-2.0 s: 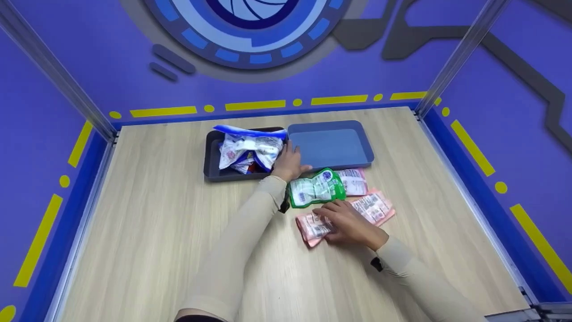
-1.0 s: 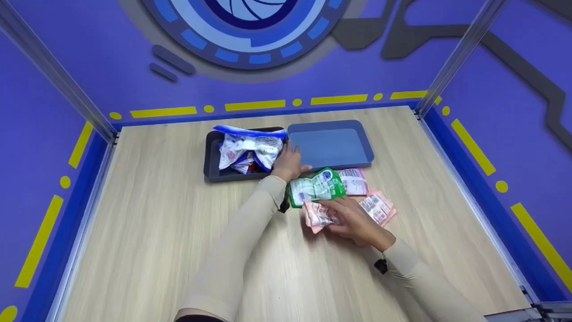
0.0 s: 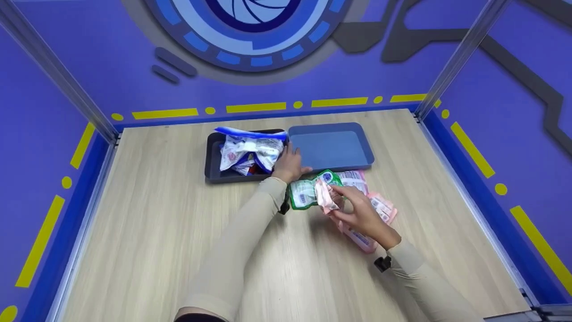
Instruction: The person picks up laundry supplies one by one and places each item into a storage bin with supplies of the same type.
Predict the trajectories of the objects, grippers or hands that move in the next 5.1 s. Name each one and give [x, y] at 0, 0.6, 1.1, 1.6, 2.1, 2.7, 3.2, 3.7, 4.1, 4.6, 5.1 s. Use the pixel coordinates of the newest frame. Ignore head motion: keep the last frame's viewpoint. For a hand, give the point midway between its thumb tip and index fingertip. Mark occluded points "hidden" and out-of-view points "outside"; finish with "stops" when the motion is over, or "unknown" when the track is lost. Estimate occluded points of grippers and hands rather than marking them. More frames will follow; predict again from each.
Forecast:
pink detergent pouch: [333, 199] [334, 194] [338, 189] [342, 178] [344, 168] [343, 157] [342, 149] [341, 144] [341, 140] stops
right hand: [334, 202] [337, 198] [340, 193] [342, 182] [345, 171] [344, 162] [342, 153] [341, 148] [342, 145] stops

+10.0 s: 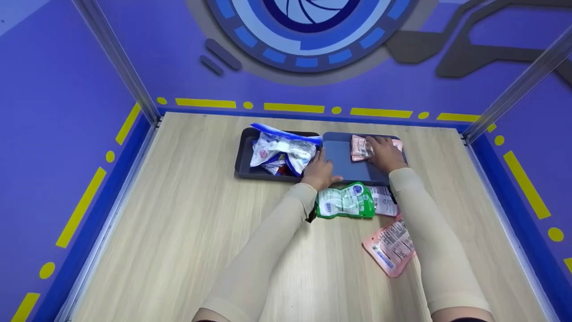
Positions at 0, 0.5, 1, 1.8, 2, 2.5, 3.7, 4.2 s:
right hand: [370, 152] [369, 153] [369, 155] [369, 155] [370, 157] [366, 166] [359, 189] [354, 197]

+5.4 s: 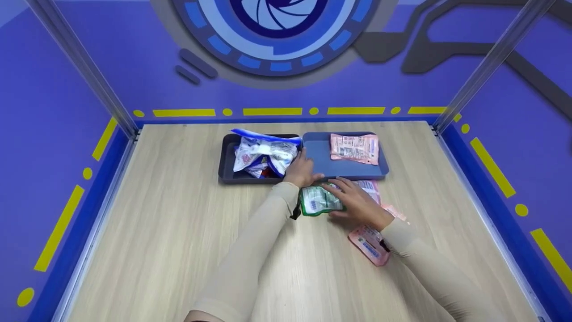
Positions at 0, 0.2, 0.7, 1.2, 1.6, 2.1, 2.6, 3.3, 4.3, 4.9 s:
right hand: [328, 204] [327, 205] [324, 207] [321, 208] [320, 208] [318, 207] [317, 206] [317, 207] [320, 207] [322, 210]

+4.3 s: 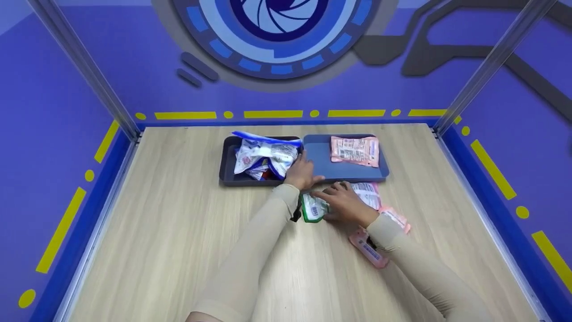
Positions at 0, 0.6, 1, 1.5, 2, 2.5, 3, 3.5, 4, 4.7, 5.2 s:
green detergent pouch: [326, 202] [327, 204] [327, 205] [328, 204] [328, 205] [330, 205] [332, 206] [334, 207] [337, 206] [345, 201] [350, 196]
right hand: [320, 209] [322, 212] [323, 211] [324, 211] [325, 211] [327, 210] [329, 211] [333, 212] [336, 214] [344, 211] [348, 206]

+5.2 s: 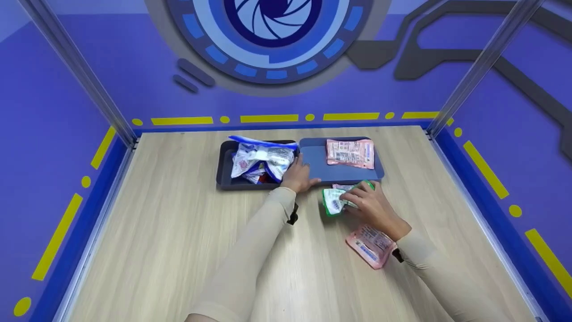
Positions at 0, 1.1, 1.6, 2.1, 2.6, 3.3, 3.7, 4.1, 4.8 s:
green detergent pouch: [347, 198] [352, 183] [353, 178] [354, 173] [356, 169] [355, 164] stops
right hand: [345, 207] [349, 192] [350, 186] [351, 180] [354, 175] [355, 172] [355, 170] stops

